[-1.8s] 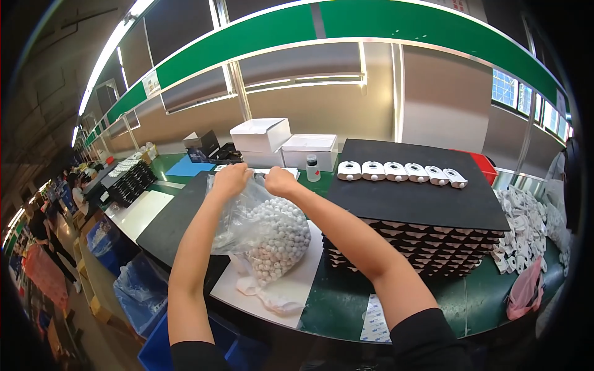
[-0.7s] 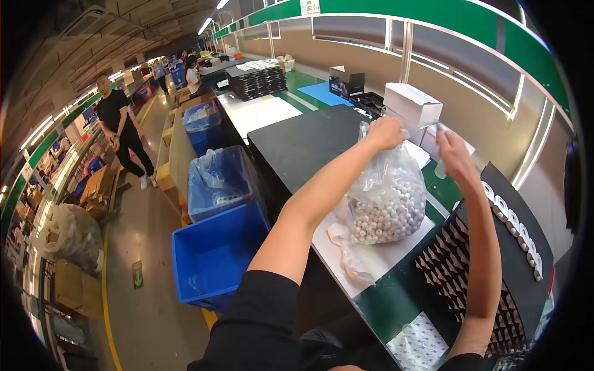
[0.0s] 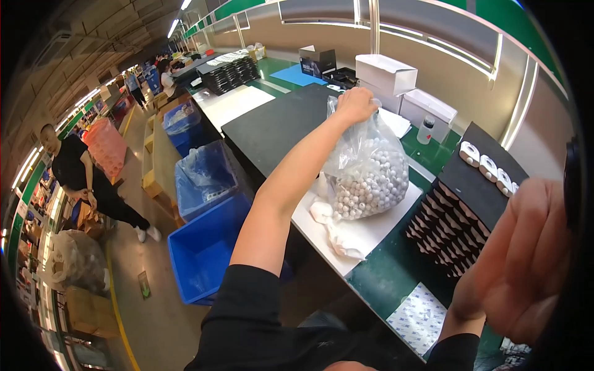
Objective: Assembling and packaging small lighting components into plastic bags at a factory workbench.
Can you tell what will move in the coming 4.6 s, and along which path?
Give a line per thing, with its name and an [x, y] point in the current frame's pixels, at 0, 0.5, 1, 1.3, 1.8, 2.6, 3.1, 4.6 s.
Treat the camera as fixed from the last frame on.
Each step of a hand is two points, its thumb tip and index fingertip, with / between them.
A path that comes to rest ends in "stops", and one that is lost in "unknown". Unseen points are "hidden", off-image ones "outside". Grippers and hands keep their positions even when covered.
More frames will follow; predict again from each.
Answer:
clear plastic bag of small white parts: [366, 169] [364, 169] [368, 168] [368, 171] [365, 171] [362, 175] [364, 173] [360, 180]
right hand: outside/[508, 326] [516, 339]/[541, 300] unknown

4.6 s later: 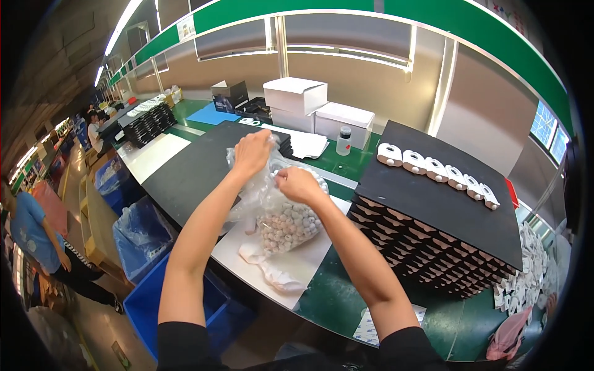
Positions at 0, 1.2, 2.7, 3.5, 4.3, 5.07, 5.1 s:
clear plastic bag of small white parts: [281, 211] [277, 197] [282, 209] [288, 208] [284, 211] stops
small dark cutting blade: hidden [313, 188] [275, 159] [299, 155] hidden hidden hidden
left hand: [274, 145]/[270, 141] [253, 222]/[247, 219] [261, 153]/[258, 150] [280, 162]/[267, 144] [267, 145]/[256, 142] [267, 178]/[259, 173] [268, 177]/[260, 172]
right hand: [281, 175]/[281, 179] [317, 198]/[311, 202] [277, 160]/[279, 168] [303, 157]/[298, 164] [286, 162]/[282, 169] [285, 173]/[287, 182] [284, 173]/[286, 182]

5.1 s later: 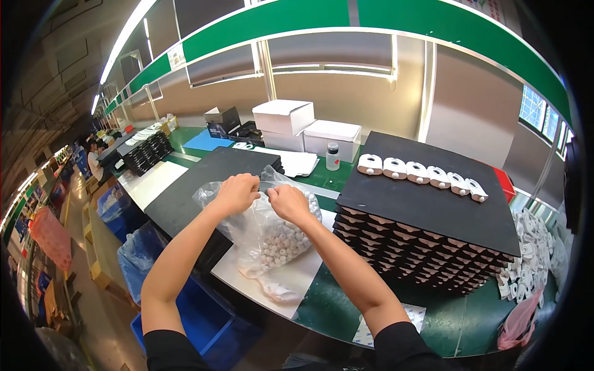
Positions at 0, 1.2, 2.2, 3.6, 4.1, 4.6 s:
clear plastic bag of small white parts: [273, 232] [268, 231] [269, 232] [273, 215] [272, 233] [272, 231]
small dark cutting blade: hidden [276, 198] [253, 196] [259, 233] [254, 195] [249, 187]
left hand: [257, 198]/[249, 194] [241, 195]/[241, 184] [247, 188]/[240, 186] [240, 182]/[238, 179] [235, 191]/[237, 186] [238, 187]/[232, 187]
right hand: [270, 193]/[274, 201] [278, 201]/[279, 211] [256, 199]/[260, 206] [265, 232]/[271, 239] [262, 198]/[264, 205] [253, 190]/[259, 196]

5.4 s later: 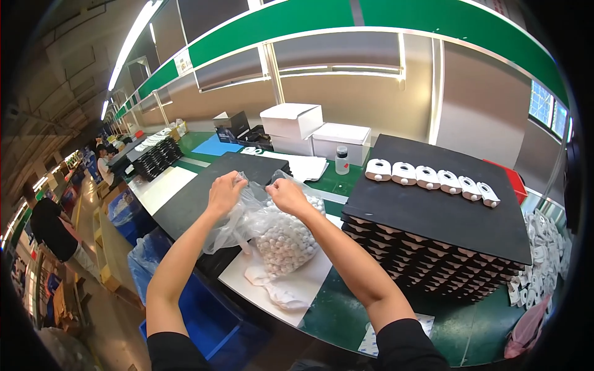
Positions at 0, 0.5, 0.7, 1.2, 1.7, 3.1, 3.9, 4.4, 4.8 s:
small dark cutting blade: [264, 187] hidden hidden hidden hidden [262, 199] [249, 196] [249, 192] [250, 188]
left hand: [245, 182]/[238, 183] [245, 177]/[238, 179] [250, 176]/[242, 174] [250, 208]/[250, 202] [254, 191]/[247, 192] [248, 221]/[235, 220] [242, 197]/[238, 192] [240, 192]/[238, 187] [236, 183]/[234, 182]
right hand: [267, 187]/[273, 191] [258, 197]/[260, 202] [274, 183]/[276, 189] [271, 198]/[275, 202] [280, 211]/[283, 215] [265, 202]/[269, 203] [256, 196]/[260, 204] [251, 200]/[253, 204] [258, 186]/[261, 192]

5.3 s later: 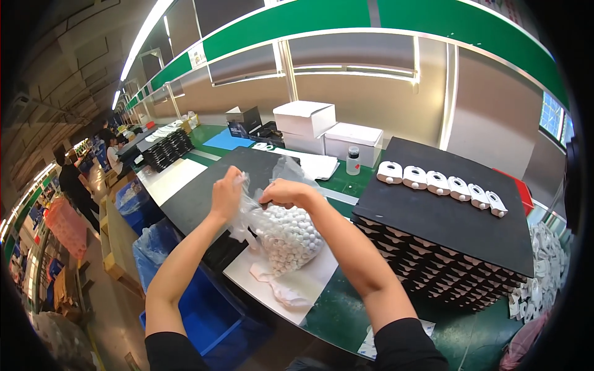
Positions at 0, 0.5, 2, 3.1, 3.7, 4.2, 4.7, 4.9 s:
small dark cutting blade: hidden hidden [289, 202] [280, 215] [265, 210] [274, 228] [263, 210] [241, 261]
left hand: [242, 179]/[240, 178] [261, 208]/[259, 196] [258, 191]/[258, 189] [257, 217]/[246, 206] [257, 213]/[254, 211] [258, 202]/[254, 196] [256, 215]/[252, 208] [249, 199]/[243, 195]
right hand: [264, 202]/[268, 206] [293, 184]/[295, 191] [296, 206]/[301, 211] [286, 223]/[290, 226] [269, 215]/[273, 219] [279, 236]/[283, 238] [266, 216]/[271, 219] [250, 251]/[255, 256]

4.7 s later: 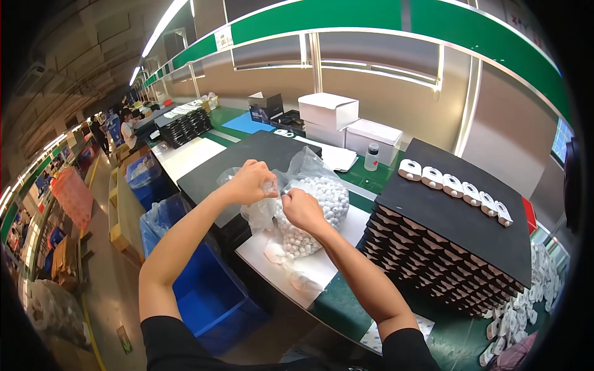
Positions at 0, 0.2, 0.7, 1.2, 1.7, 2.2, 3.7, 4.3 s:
small dark cutting blade: [282, 193] [256, 241] [279, 199] [274, 197] [269, 195] [265, 192] [238, 218] [255, 189]
left hand: [276, 197]/[272, 189] [270, 181]/[264, 176] [264, 191]/[258, 182] [262, 181]/[258, 176] [264, 177]/[258, 173] [250, 186]/[239, 174] [245, 153]/[241, 157] [245, 180]/[240, 171]
right hand: [285, 198]/[289, 202] [266, 232]/[269, 237] [278, 211]/[285, 211] [245, 223]/[251, 225] [254, 198]/[259, 201] [260, 199]/[264, 203] [240, 236]/[245, 237] [252, 197]/[258, 199]

